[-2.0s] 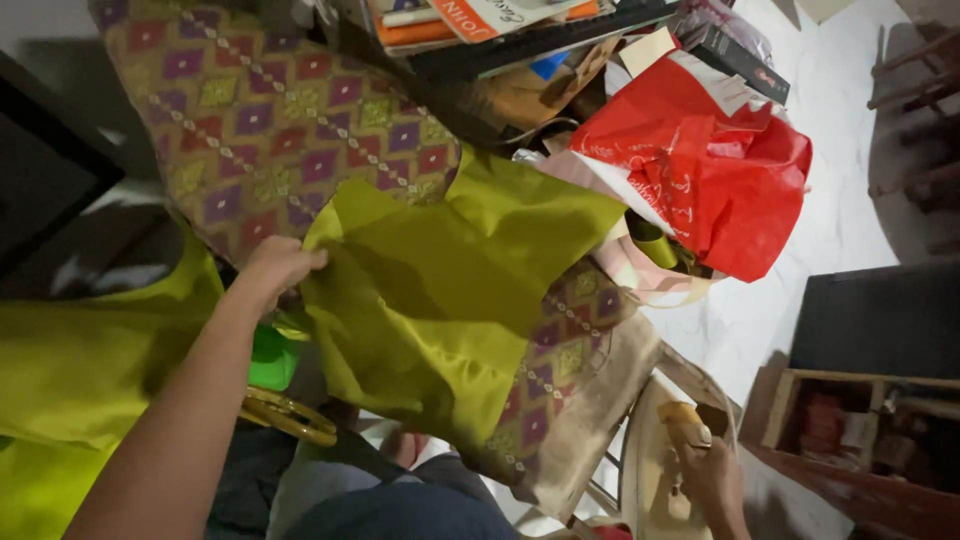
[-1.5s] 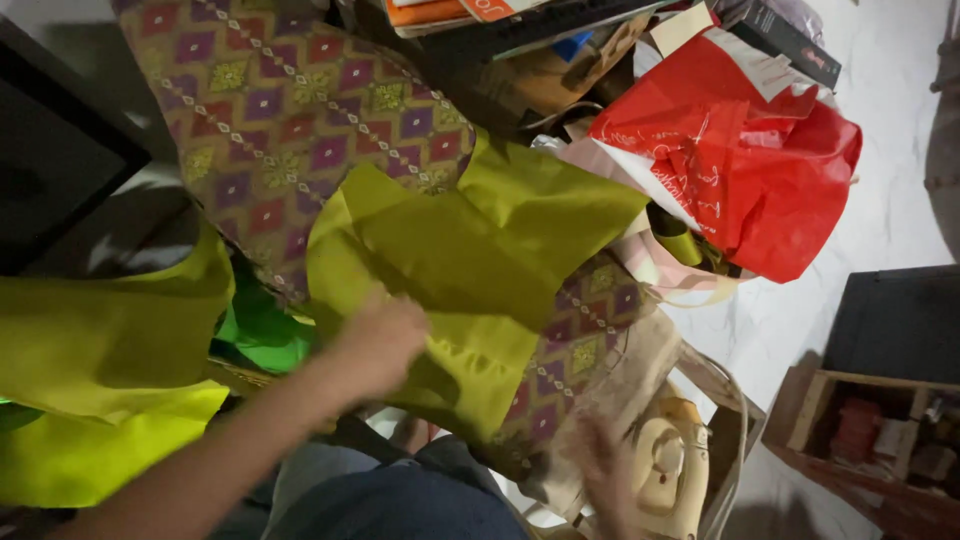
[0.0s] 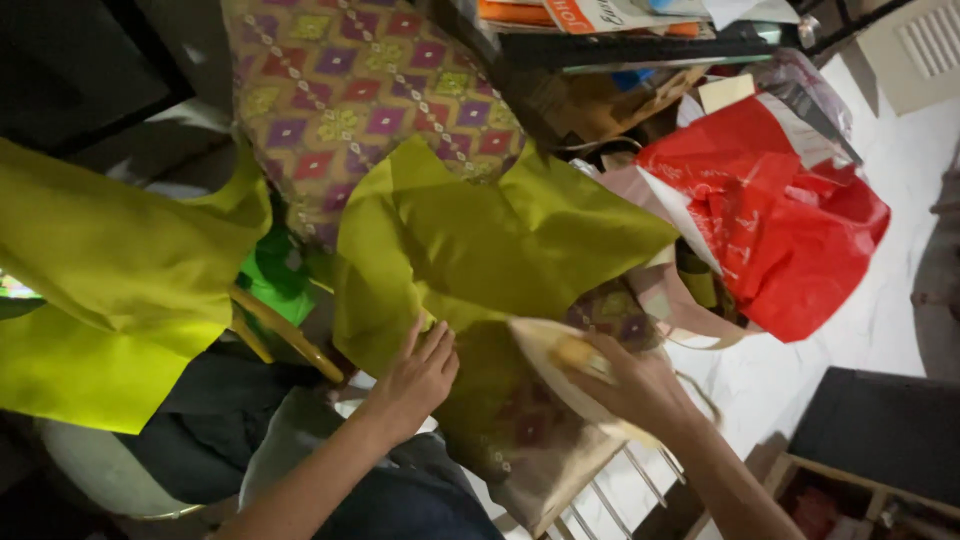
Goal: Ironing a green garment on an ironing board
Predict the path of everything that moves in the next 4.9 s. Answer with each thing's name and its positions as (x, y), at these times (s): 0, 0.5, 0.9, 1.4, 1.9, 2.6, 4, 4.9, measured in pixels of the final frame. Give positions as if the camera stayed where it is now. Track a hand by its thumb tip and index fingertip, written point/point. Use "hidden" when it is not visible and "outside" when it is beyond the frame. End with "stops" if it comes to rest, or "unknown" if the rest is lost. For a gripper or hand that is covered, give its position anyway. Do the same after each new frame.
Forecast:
olive green satin garment: (473, 262) (473, 269) (478, 269) (478, 278) (476, 276) (481, 282) (483, 269) (486, 267)
cream iron with orange dial: (588, 378) (512, 349) (512, 367) (545, 425) (546, 379) (507, 388) (479, 333) (493, 335)
left hand: (427, 380)/(452, 357) (396, 330)/(406, 301) (370, 292)/(374, 272) (411, 281)/(365, 195) (410, 290)/(356, 195) (388, 234)/(358, 206) (398, 206)/(383, 191) (399, 206)/(388, 185)
right hand: (574, 382)/(584, 339) (477, 368)/(482, 320) (477, 375)/(486, 342) (514, 430)/(528, 397) (514, 386)/(521, 344) (467, 389)/(486, 353) (434, 328)/(451, 299) (452, 335)/(475, 312)

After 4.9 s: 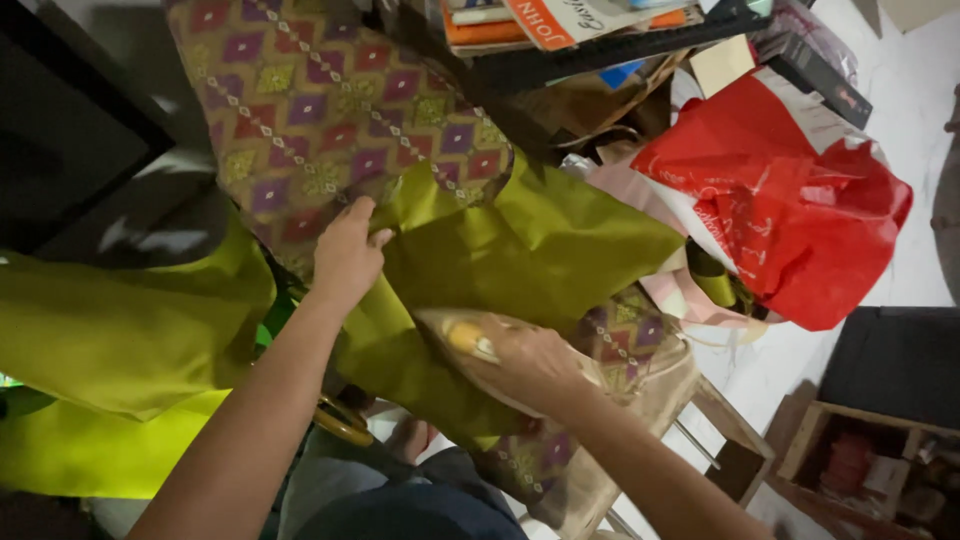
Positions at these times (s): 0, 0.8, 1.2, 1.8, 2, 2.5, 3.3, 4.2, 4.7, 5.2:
olive green satin garment: (487, 278) (488, 274) (484, 280) (497, 271) (498, 270) (499, 278) (483, 304) (484, 284) stops
cream iron with orange dial: (502, 357) (463, 309) (514, 365) (449, 283) (436, 252) (422, 241) (403, 206) (570, 401) (504, 367) (490, 369)
left hand: (390, 234)/(375, 213) (375, 230)/(363, 210) (402, 241)/(372, 228) (381, 226)/(370, 229) (369, 239)/(356, 237) (355, 240)/(350, 228) (361, 241)/(366, 238) (389, 285)/(356, 235) (399, 298)/(374, 245) (390, 306)/(375, 261)
right hand: (462, 361)/(482, 332) (420, 301)/(451, 283) (478, 363)/(499, 335) (422, 259)/(452, 253) (405, 211)/(438, 207) (380, 190)/(417, 191) (354, 158)/(397, 154) (554, 409)/(557, 369) (464, 380)/(474, 339) (448, 382)/(459, 342)

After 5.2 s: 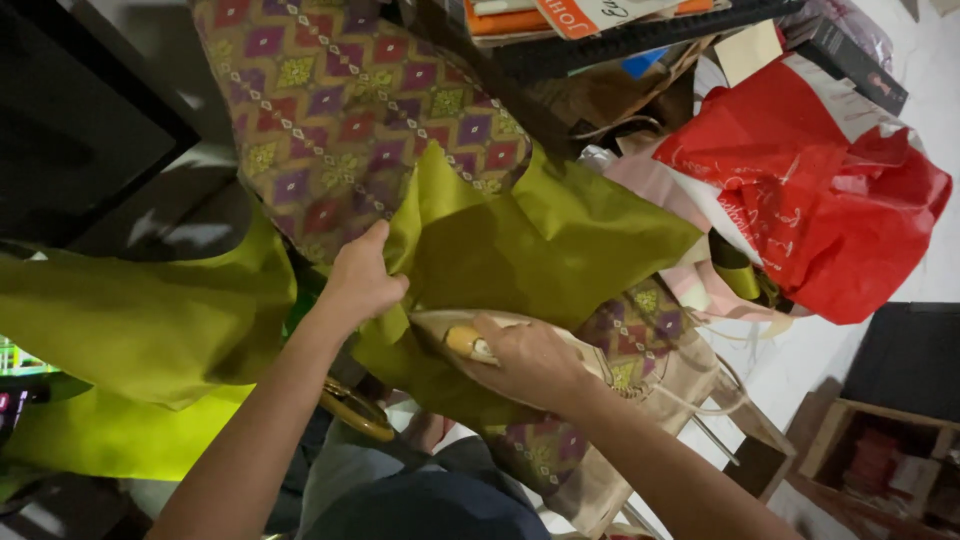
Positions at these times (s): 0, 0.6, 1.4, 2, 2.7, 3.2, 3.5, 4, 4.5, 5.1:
olive green satin garment: (499, 273) (501, 274) (506, 275) (493, 279) (497, 270) (502, 268) (511, 271) (501, 269) (497, 275) (549, 343)
cream iron with orange dial: (506, 355) (517, 361) (502, 348) (604, 405) (498, 345) (514, 347) (505, 338) (487, 320) (724, 480) (716, 510)
left hand: (407, 293)/(393, 249) (408, 288)/(396, 239) (401, 278)/(391, 229) (396, 278)/(382, 247) (399, 264)/(391, 225) (421, 252)/(390, 231) (417, 242)/(391, 237) (408, 237)/(383, 236) (402, 266)/(382, 264) (596, 168)/(614, 194)
right hand: (465, 368)/(475, 329) (484, 363)/(491, 327) (464, 357)/(475, 323) (579, 408)/(587, 365) (460, 337)/(479, 314) (480, 341)/(499, 319) (464, 335)/(486, 313) (445, 308)/(471, 292) (719, 471)/(750, 450) (696, 430)/(700, 395)

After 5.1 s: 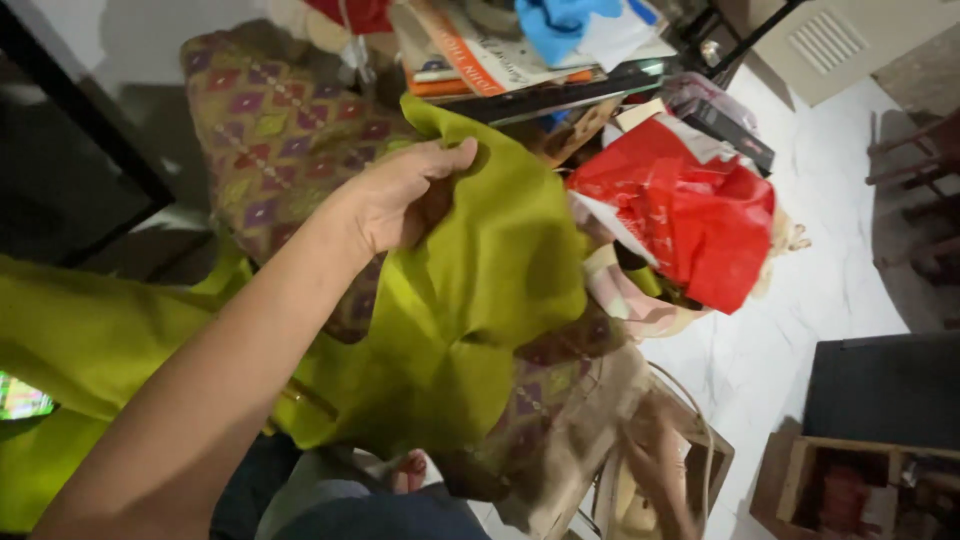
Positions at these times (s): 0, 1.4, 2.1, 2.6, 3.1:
olive green satin garment: (458, 293) (492, 344) (261, 184) (64, 350) outside
left hand: (475, 148)/(494, 171) (389, 404)/(418, 366) unknown
right hand: (622, 412)/(624, 383) (501, 275)/(484, 252) (306, 322)/(281, 295) (200, 484)/(197, 459) (88, 531)/(114, 515)

